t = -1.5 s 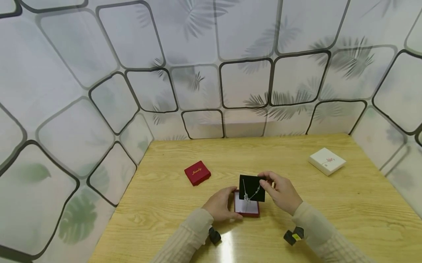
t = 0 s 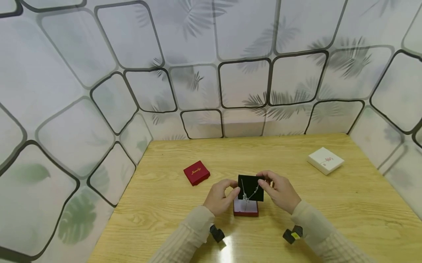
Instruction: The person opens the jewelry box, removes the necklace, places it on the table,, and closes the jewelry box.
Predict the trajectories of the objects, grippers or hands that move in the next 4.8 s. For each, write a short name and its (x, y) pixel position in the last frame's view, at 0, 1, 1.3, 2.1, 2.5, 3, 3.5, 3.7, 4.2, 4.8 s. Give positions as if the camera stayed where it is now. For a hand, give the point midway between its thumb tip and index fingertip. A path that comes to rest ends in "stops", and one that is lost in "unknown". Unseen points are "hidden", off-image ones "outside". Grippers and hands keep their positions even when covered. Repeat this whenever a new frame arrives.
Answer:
black square jewelry pad: (251, 188) (250, 189) (249, 188) (245, 183) (244, 180) (243, 180) (244, 180) (244, 181) (244, 182) (243, 188)
silver necklace with dangling pendant: (246, 197) (245, 197) (244, 196) (242, 192) (240, 189) (243, 188) (243, 185) (243, 186) (245, 183) (248, 181)
right hand: (257, 178) (257, 179) (256, 178) (252, 179) (242, 186) (242, 189) (243, 189) (243, 189) (245, 186) (248, 180)

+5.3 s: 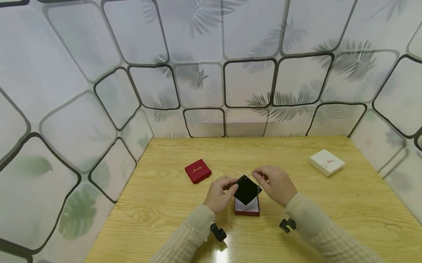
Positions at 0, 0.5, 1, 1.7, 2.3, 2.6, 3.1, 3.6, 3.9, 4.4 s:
silver necklace with dangling pendant: (255, 180) (255, 180) (258, 182) (261, 180) (266, 172) (268, 170) (275, 165) (285, 163) (290, 163) (294, 160)
right hand: (253, 175) (249, 171) (249, 171) (258, 165) (268, 159) (271, 157) (278, 151) (284, 148) (287, 147) (292, 146)

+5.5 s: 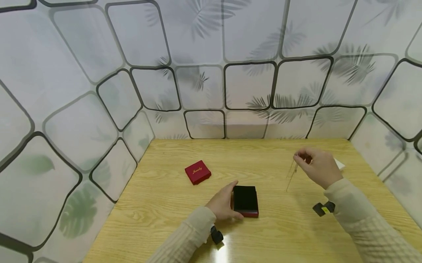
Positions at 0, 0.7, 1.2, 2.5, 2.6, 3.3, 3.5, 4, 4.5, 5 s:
left hand: (241, 198) (240, 198) (240, 198) (239, 198) (238, 198) (241, 199) (241, 200) (243, 201) (240, 195) (211, 174)

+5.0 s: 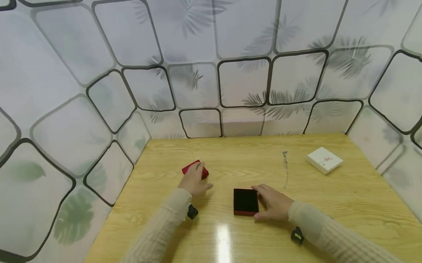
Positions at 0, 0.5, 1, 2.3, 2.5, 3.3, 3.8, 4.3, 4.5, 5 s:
red jewelry box lid with gold lettering: (195, 169) (198, 172) (231, 182) (251, 183) (267, 161) stops
red jewelry box base: (246, 205) (246, 205) (245, 203) (252, 196) (267, 171) (269, 168) stops
white jewelry box sleeve with pink print: (324, 159) (324, 159) (324, 159) (324, 159) (324, 159) (321, 157) (309, 160) (252, 195) (244, 199) (241, 204)
white jewelry box drawer tray: hidden hidden hidden hidden hidden hidden hidden (243, 199) (236, 202) (233, 206)
left hand: (209, 174) (195, 174) (226, 182) (241, 189) (240, 186) (236, 188) (234, 187) (245, 198) (241, 200) (237, 203)
right hand: (252, 200) (253, 200) (251, 194) (257, 183) (272, 162) (317, 156) (309, 161) (253, 192) (242, 196) (242, 204)

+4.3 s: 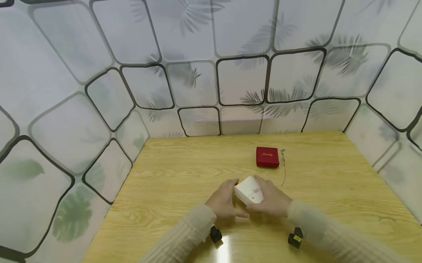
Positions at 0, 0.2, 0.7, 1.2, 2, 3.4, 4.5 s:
white jewelry box sleeve with pink print: (249, 191) (241, 196) (239, 201) (240, 199) (267, 200) (263, 205) (263, 205)
white jewelry box drawer tray: (241, 197) (234, 200) (230, 202) (230, 200) (235, 197) (237, 193) (239, 193)
left hand: (243, 196) (239, 197) (235, 200) (233, 196) (227, 192) (235, 191) (235, 190)
right hand: (251, 189) (240, 193) (240, 201) (240, 200) (266, 202) (242, 183) (240, 188)

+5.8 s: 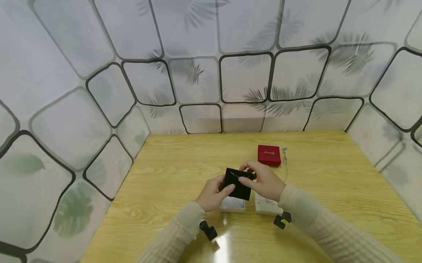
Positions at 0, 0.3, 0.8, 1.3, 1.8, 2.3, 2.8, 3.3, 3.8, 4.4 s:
silver necklace with butterfly pendant: (238, 178) (239, 182) (237, 177) (248, 158) (254, 138) (248, 134) (248, 136) (247, 156) (247, 161) (247, 155)
left hand: (235, 182) (234, 181) (234, 183) (234, 190) (233, 192) (231, 193) (229, 193) (232, 194) (230, 190) (227, 181)
right hand: (239, 175) (238, 180) (239, 178) (244, 151) (251, 122) (248, 120) (248, 123) (246, 161) (244, 175) (236, 184)

